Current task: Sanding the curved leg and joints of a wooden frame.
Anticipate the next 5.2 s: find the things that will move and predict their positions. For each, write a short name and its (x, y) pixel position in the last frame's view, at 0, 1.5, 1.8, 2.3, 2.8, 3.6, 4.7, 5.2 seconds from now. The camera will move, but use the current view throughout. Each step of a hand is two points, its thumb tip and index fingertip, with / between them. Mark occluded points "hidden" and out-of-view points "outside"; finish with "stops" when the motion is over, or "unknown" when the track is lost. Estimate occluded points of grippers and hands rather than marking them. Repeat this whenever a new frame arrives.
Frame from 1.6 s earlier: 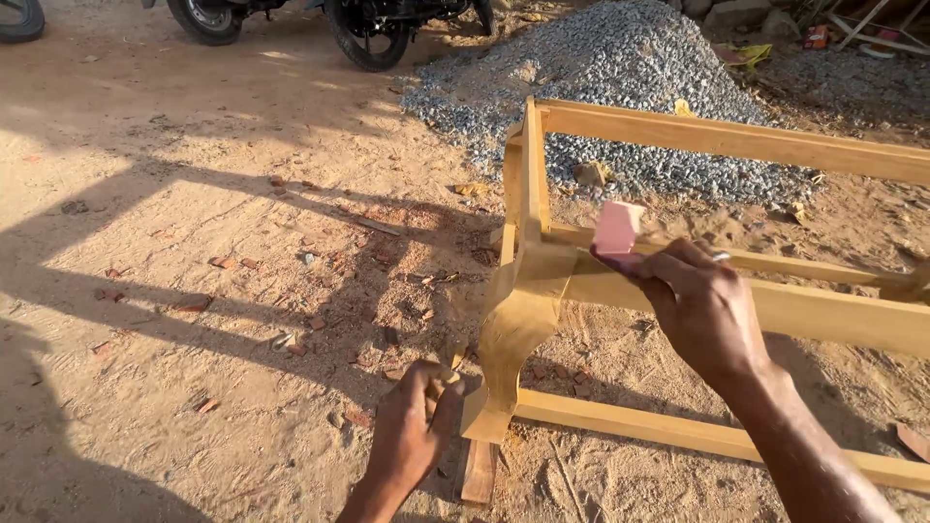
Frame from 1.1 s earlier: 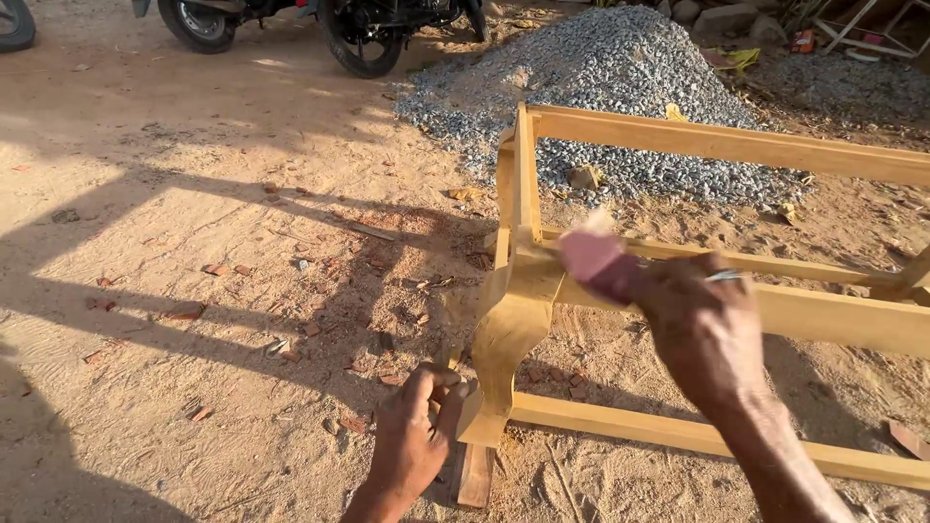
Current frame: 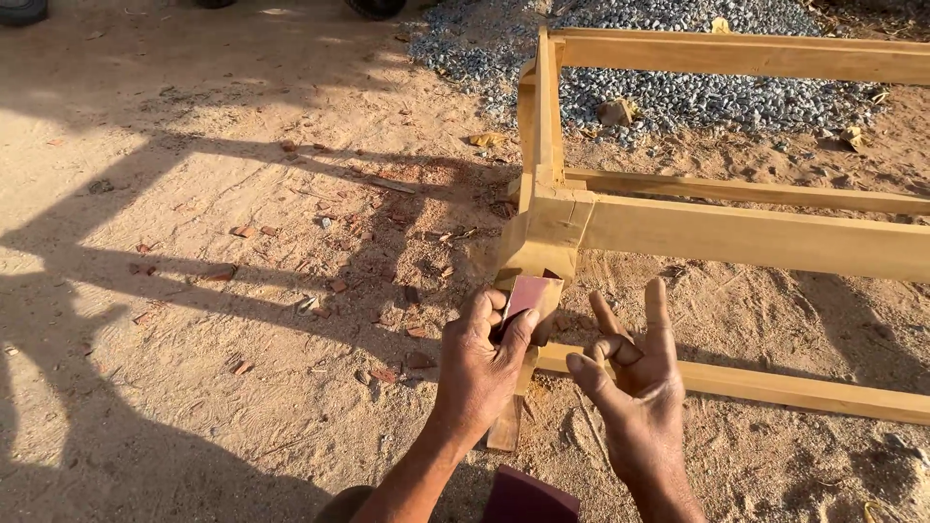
folded maroon sandpaper: (532, 304) (560, 324) (563, 331) (573, 353) (571, 343) (619, 333) (602, 239) (584, 180)
left hand: (532, 313)/(517, 315) (547, 323)/(521, 280) (575, 327)/(558, 293) (557, 297)/(544, 327) (554, 295)/(546, 316) (594, 324)/(586, 309) (553, 147)/(530, 130) (547, 157)/(525, 144)
right hand: (577, 356)/(660, 283) (580, 343)/(582, 311) (585, 344)/(582, 319) (611, 333)/(580, 331) (598, 338)/(575, 332) (628, 345)/(621, 316) (600, 240)/(605, 221) (595, 187)/(587, 162)

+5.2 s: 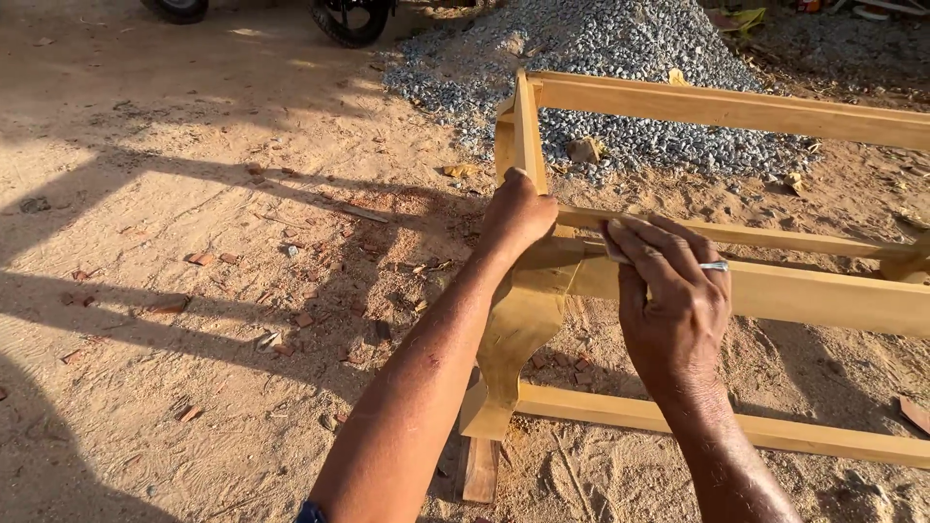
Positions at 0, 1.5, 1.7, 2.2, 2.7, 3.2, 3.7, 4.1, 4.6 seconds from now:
folded maroon sandpaper: (613, 244) (592, 238) (591, 247) (591, 247) (598, 249) (597, 238) hidden hidden hidden
right hand: (625, 251)/(618, 226) (628, 258)/(582, 228) (619, 257)/(578, 231) (618, 261)/(588, 238) stops

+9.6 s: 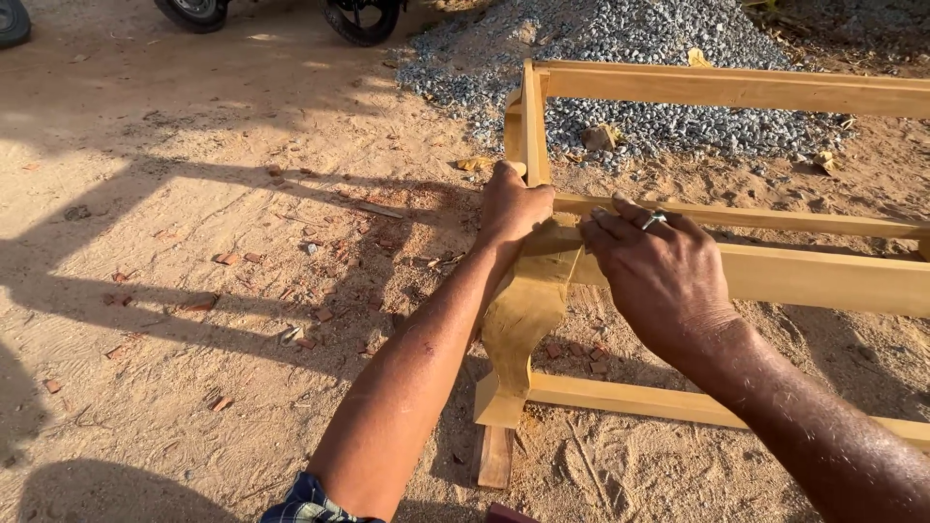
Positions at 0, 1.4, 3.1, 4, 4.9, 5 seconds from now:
folded maroon sandpaper: hidden hidden (573, 488) (514, 301) (536, 299) (483, 288)
left hand: (546, 193)/(532, 182) (544, 193)/(530, 183) (651, 371)/(622, 300) (559, 162)/(508, 136) (545, 173)/(527, 161) (546, 176)/(527, 165)
right hand: (615, 257)/(591, 231) (613, 257)/(589, 230) (583, 506)/(581, 483) (537, 320)/(513, 295) (550, 314)/(526, 283) (524, 313)/(497, 280)

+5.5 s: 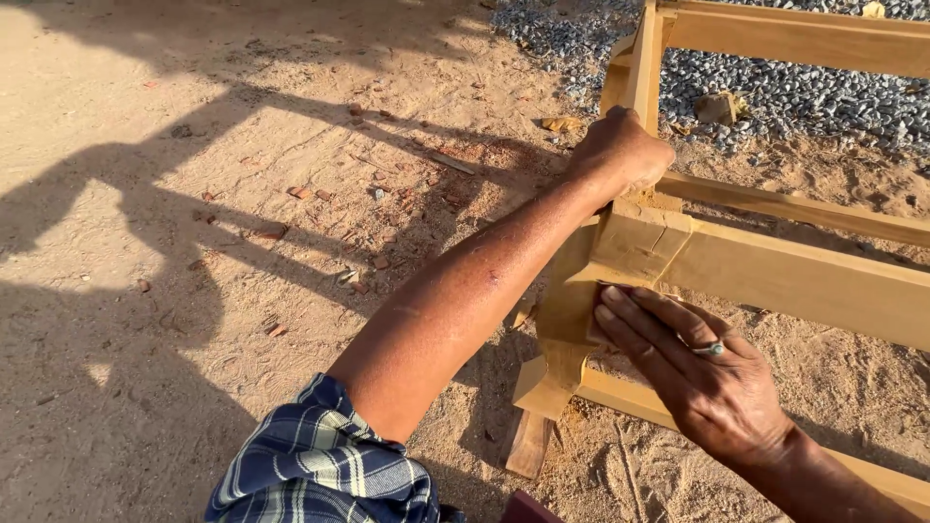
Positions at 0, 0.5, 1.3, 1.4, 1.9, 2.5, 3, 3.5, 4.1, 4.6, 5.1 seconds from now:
folded maroon sandpaper: (602, 317) (537, 293) (538, 283) (600, 312) (595, 315) (590, 318) (536, 283) (538, 285) (551, 297) (560, 303) (565, 302)
left hand: (655, 157)/(625, 136) (652, 154)/(628, 136) (651, 153)/(629, 139) (655, 152)/(628, 133) (656, 147)/(634, 131) (647, 151)/(634, 138) (644, 140)/(626, 134) (468, 314)/(462, 293) (538, 286)/(523, 282) (542, 283)/(518, 232) (547, 272)/(514, 220)
right hand: (624, 348)/(594, 296) (575, 333)/(543, 288) (587, 327)/(549, 279) (628, 352)/(586, 305) (573, 337)/(532, 295) (606, 353)/(555, 314) (568, 317)/(519, 289) (569, 317)/(522, 283) (576, 294)/(601, 295) (584, 302)/(602, 319) (593, 296)/(603, 310)

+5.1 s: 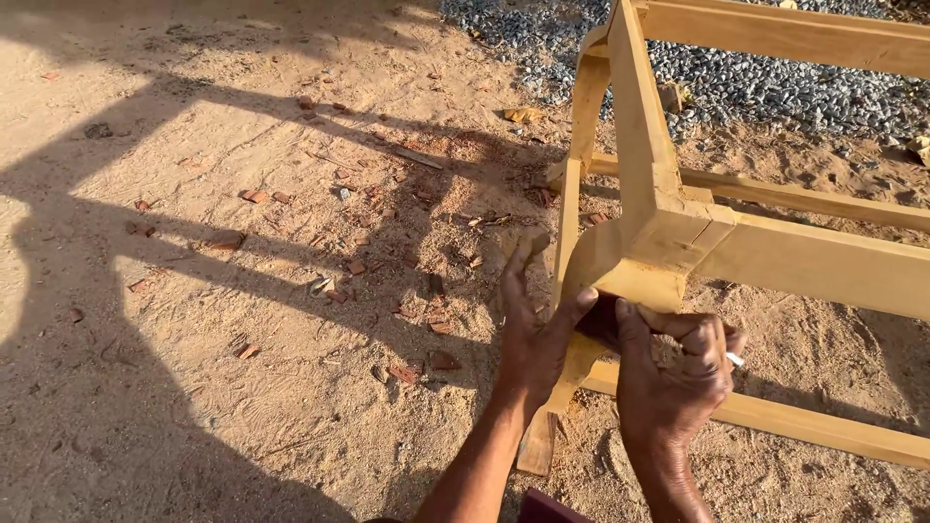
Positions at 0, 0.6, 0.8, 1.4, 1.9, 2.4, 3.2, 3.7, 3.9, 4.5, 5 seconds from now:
folded maroon sandpaper: (603, 320) (597, 333) (602, 321) (609, 348) (586, 320) (581, 314) (576, 325) (585, 322) (601, 300) (605, 312) (610, 307)
left hand: (593, 292)/(536, 236) (584, 303)/(529, 249) (589, 295)/(522, 238) (539, 316)/(551, 299) (583, 306)/(566, 309) (579, 289)/(564, 298) (577, 298)/(554, 314) (592, 298)/(569, 309) (601, 284)/(576, 295) (609, 284)/(579, 304) (607, 281)/(584, 299)
right hand: (627, 311)/(644, 326) (618, 325)/(635, 338) (625, 312)/(642, 328) (610, 372)/(641, 384) (607, 322)/(622, 315) (600, 300)/(618, 308) (598, 316)/(615, 325) (610, 319)/(624, 335) (624, 296)/(637, 317) (626, 305)/(648, 321) (628, 300)/(645, 311)

